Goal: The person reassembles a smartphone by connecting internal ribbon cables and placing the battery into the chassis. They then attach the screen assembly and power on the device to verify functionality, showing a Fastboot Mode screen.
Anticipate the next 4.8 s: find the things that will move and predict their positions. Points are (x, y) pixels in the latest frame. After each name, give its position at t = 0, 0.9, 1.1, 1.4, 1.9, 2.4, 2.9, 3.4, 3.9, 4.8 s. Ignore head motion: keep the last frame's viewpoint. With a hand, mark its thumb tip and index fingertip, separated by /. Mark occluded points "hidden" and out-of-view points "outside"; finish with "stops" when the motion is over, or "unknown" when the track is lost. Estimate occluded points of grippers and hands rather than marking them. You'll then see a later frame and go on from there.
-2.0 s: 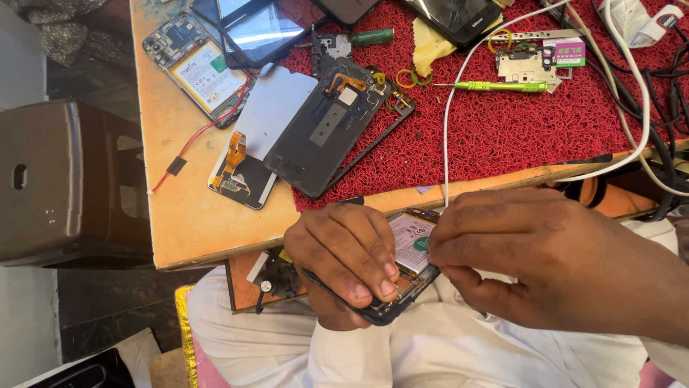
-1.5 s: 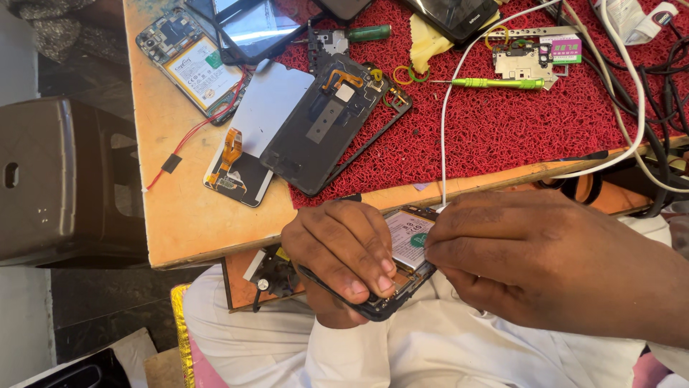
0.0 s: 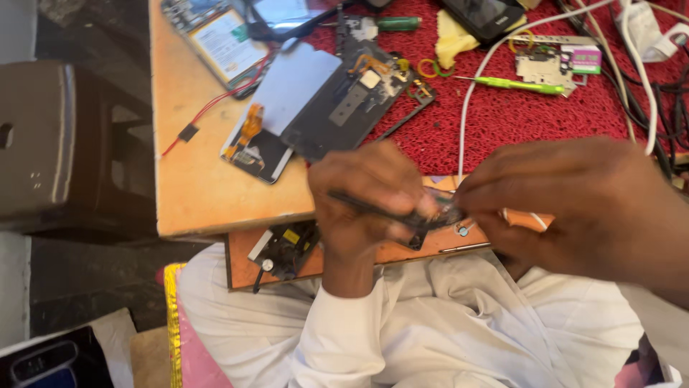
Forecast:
opened smartphone with exposed battery: (404, 212) (392, 179) (408, 173) (422, 172) (462, 181) (488, 175) (483, 171) (491, 160) (519, 151) (496, 157)
left hand: (402, 237)/(399, 206) (392, 173)/(387, 151) (378, 144)/(379, 118) (391, 112)/(390, 83) (383, 144)/(436, 94) (410, 180)/(460, 141) (416, 174)/(458, 148) (440, 178)/(441, 127) (510, 224)/(453, 123) (529, 242)/(447, 126)
right hand: (483, 220)/(473, 203) (473, 179)/(452, 165) (484, 165)/(461, 153) (484, 239)/(440, 176) (501, 250)/(480, 179) (509, 249)/(494, 185) (505, 241)/(489, 182) (510, 238)/(505, 180) (537, 234)/(530, 174) (539, 245)/(520, 181)

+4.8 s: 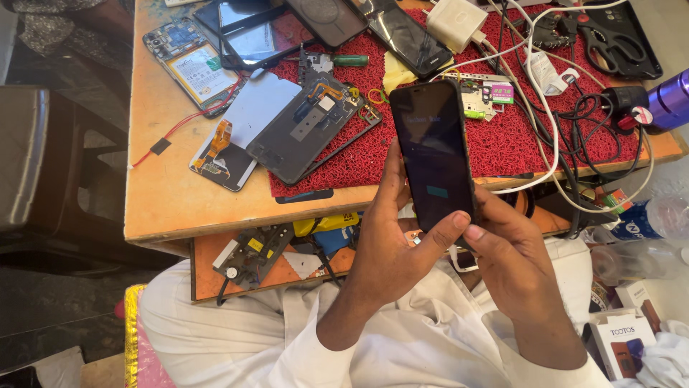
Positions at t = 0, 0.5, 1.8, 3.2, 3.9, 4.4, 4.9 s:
opened smartphone with exposed battery: (435, 160) (421, 164) (450, 160) (446, 195) (446, 211) (440, 199) (451, 187)
left hand: (461, 219)/(395, 135) (461, 217)/(390, 139) (437, 214)/(395, 144) (392, 194)/(392, 191) (383, 218)/(381, 221) (378, 200)/(376, 203) (408, 195)/(404, 186)
right hand: (476, 231)/(458, 183) (446, 250)/(443, 187) (514, 215)/(463, 190) (517, 229)/(461, 232) (518, 232)/(453, 235) (504, 218)/(447, 198) (513, 210)/(451, 200)

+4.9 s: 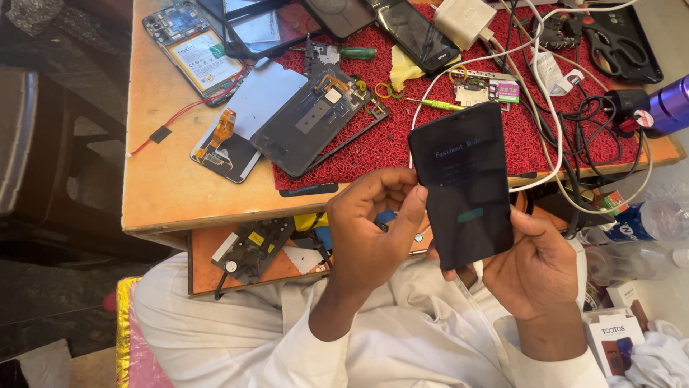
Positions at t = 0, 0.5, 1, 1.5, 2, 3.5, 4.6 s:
opened smartphone with exposed battery: (462, 185) (455, 190) (454, 200) (447, 211) (441, 217) (448, 202) (361, 183)
left hand: (419, 192)/(415, 182) (404, 192)/(402, 197) (398, 183)/(394, 149) (373, 185)/(378, 186) (370, 192)/(368, 194) (381, 185)/(355, 178) (337, 208)/(340, 136)
right hand: (522, 211)/(459, 199) (516, 220)/(462, 205) (511, 220)/(454, 204) (514, 241)/(460, 224) (508, 244)/(449, 238) (513, 230)/(455, 213) (405, 246)/(428, 187)

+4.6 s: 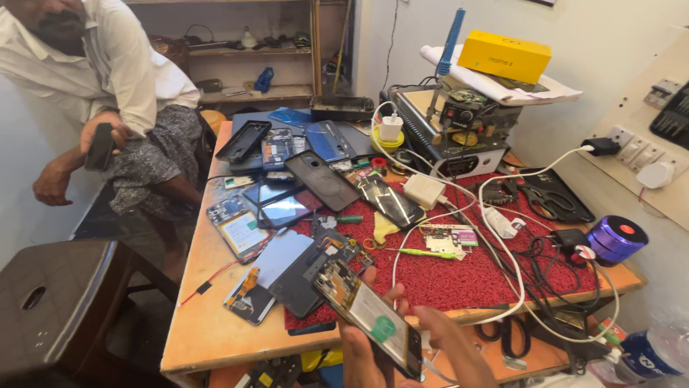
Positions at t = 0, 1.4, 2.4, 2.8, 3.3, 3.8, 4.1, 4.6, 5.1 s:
opened smartphone with exposed battery: (366, 313) (358, 305) (384, 290) (388, 317) (406, 331) (414, 340) (419, 344) (431, 344) (432, 348)
left hand: (347, 334)/(348, 277) (330, 323)/(361, 277) (384, 319)/(372, 276) (352, 317)/(399, 290) (377, 332)/(420, 309) (387, 348)/(430, 313) (380, 344)/(440, 315) (392, 341)/(450, 323) (393, 336)/(455, 335)
right hand: (412, 373)/(423, 315) (379, 378)/(369, 327) (411, 351)/(410, 313) (399, 326)/(399, 285) (411, 281)/(403, 268) (419, 293)/(414, 279) (438, 301)/(425, 271) (440, 294)/(425, 291) (434, 289)/(422, 287)

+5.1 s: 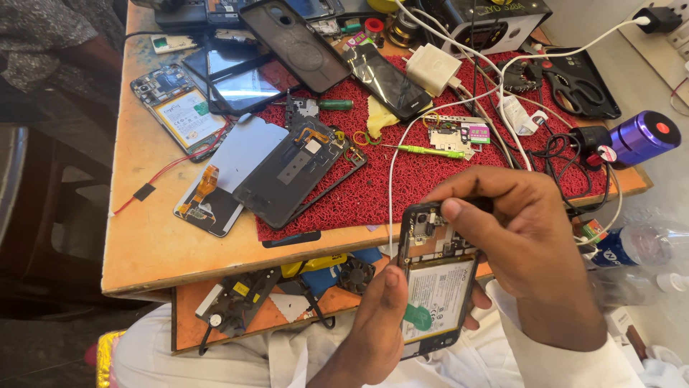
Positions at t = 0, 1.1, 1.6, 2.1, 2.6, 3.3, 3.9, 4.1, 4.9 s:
opened smartphone with exposed battery: (436, 280) (420, 265) (421, 260) (419, 266) (420, 266) (370, 239) (218, 231) (193, 234) (232, 248)
dark grey screen panel: (289, 171) (289, 171) (289, 171) (289, 171) (289, 171) (289, 171) (289, 171) (289, 171) (261, 154)
left hand: (389, 269)/(462, 259) (387, 247)/(421, 240) (392, 256)/(380, 188) (393, 247)/(386, 195) (400, 248)/(388, 197) (292, 226)/(322, 174) (145, 247)/(186, 181) (113, 251)/(156, 182) (153, 256)/(206, 194)
right hand: (447, 207)/(428, 203) (416, 254)/(411, 175) (411, 250)/(412, 187) (446, 235)/(424, 214) (429, 241)/(422, 219) (418, 275)/(405, 236) (351, 173)/(335, 138) (329, 161)/(281, 113) (311, 182)/(250, 111)

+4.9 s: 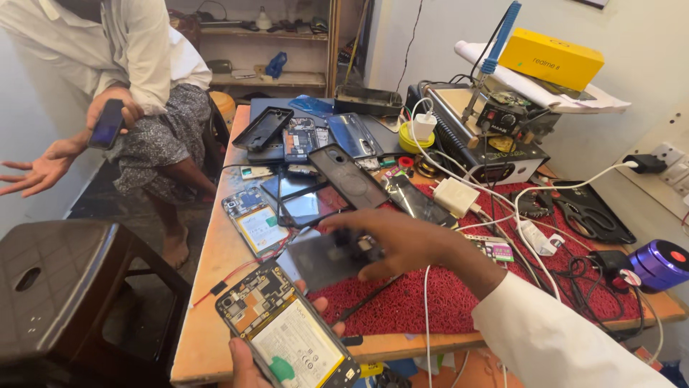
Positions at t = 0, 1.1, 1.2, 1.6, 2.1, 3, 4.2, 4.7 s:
opened smartphone with exposed battery: (287, 337) (306, 321) (299, 324) (305, 328) (317, 320) (338, 312) (277, 317) (317, 304)
dark grey screen panel: (328, 257) (420, 231) stops
black hollow phone frame: (371, 293) (351, 260) (348, 261) (391, 236) (415, 275) (426, 253) (359, 277) (362, 272)
left hand: (226, 337)/(271, 286) (247, 322)/(292, 273) (238, 325)/(285, 274) (246, 328)/(290, 278) (264, 319)/(308, 274) (285, 315)/(327, 268) (230, 343)/(247, 283) (273, 310)/(292, 266)
right hand: (364, 282)/(324, 224) (357, 318)/(346, 300) (356, 319)/(345, 301) (395, 240)/(398, 230) (463, 305)/(470, 314) (431, 298)/(445, 247) (369, 320)/(367, 270) (495, 266)/(485, 236)

